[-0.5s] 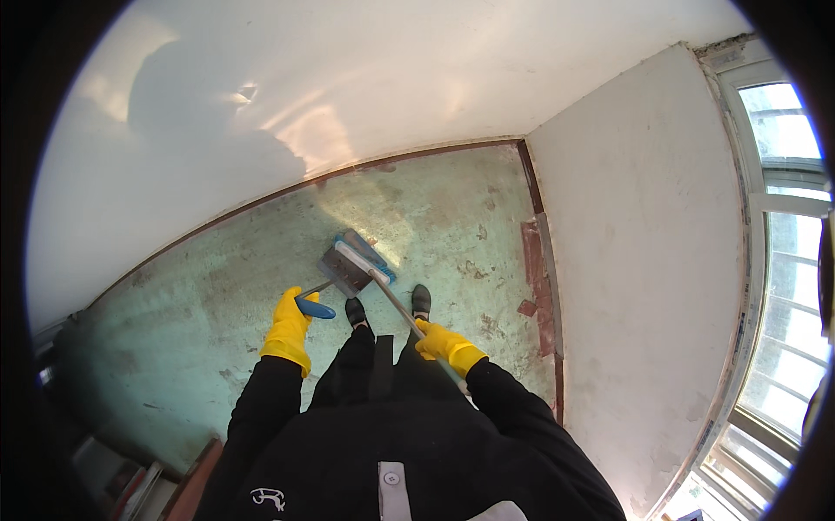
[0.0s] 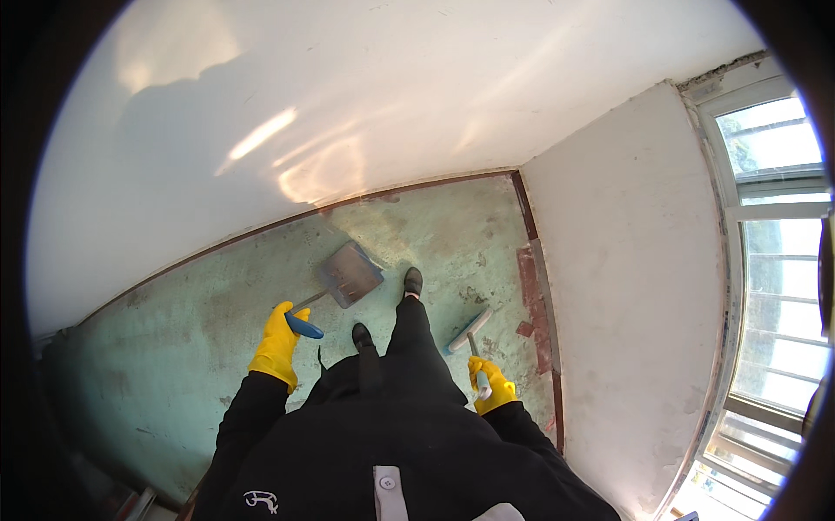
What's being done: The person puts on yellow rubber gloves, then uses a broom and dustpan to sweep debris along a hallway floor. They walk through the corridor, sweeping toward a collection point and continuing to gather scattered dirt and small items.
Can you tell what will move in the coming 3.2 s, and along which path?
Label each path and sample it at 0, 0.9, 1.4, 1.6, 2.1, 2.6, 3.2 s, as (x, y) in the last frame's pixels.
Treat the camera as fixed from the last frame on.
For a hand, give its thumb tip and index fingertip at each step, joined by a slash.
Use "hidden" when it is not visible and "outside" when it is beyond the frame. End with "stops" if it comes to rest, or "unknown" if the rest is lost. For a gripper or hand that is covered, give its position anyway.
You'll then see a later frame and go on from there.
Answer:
broom with blue bristles: (472, 343) (514, 208) (511, 226) (509, 210) (432, 240) (400, 241) (440, 246)
long-handled metal dustpan: (346, 277) (350, 221) (351, 219) (350, 219) (343, 221) (333, 223) (289, 256)
left hand: (283, 302)/(289, 306) (265, 247)/(270, 252) (270, 233)/(274, 241) (269, 237)/(273, 245) (275, 239)/(278, 248) (282, 242)/(285, 249) (235, 283)/(243, 288)
right hand: (474, 357)/(475, 359) (499, 234)/(507, 228) (512, 274)/(519, 264) (499, 251)/(507, 240) (464, 312)/(463, 292) (416, 302)/(418, 284) (442, 289)/(449, 277)

